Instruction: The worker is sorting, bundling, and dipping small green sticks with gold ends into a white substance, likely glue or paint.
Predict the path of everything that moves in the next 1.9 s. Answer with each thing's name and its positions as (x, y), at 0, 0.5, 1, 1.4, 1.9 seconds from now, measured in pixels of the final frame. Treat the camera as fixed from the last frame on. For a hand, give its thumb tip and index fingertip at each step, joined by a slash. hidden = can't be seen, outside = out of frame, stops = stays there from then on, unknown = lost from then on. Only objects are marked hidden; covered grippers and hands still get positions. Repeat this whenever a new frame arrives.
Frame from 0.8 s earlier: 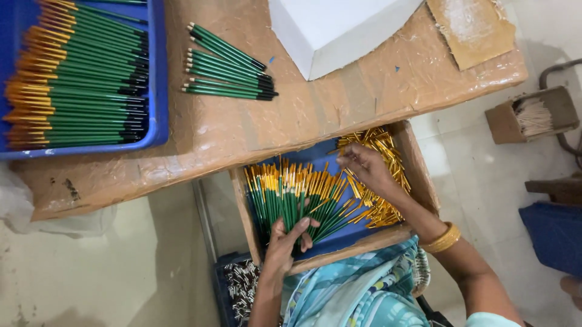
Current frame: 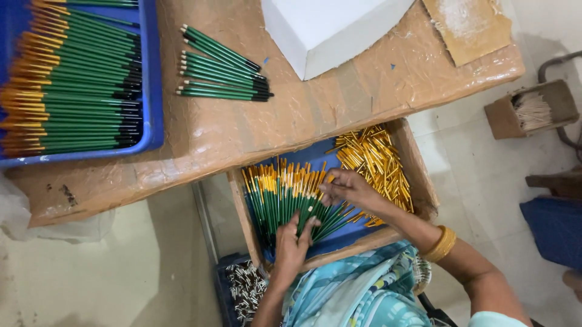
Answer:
bunch of green brush handles: (303, 221) (282, 221) (296, 213) (302, 218) (286, 210)
left hand: (309, 220)/(310, 209) (292, 228)/(295, 220) (308, 216)/(314, 205) (317, 218)/(318, 209) (296, 217)/(300, 210)
right hand: (324, 184)/(325, 190) (342, 150)/(336, 137) (335, 171)/(334, 174) (329, 183)/(329, 184) (341, 153)/(347, 153)

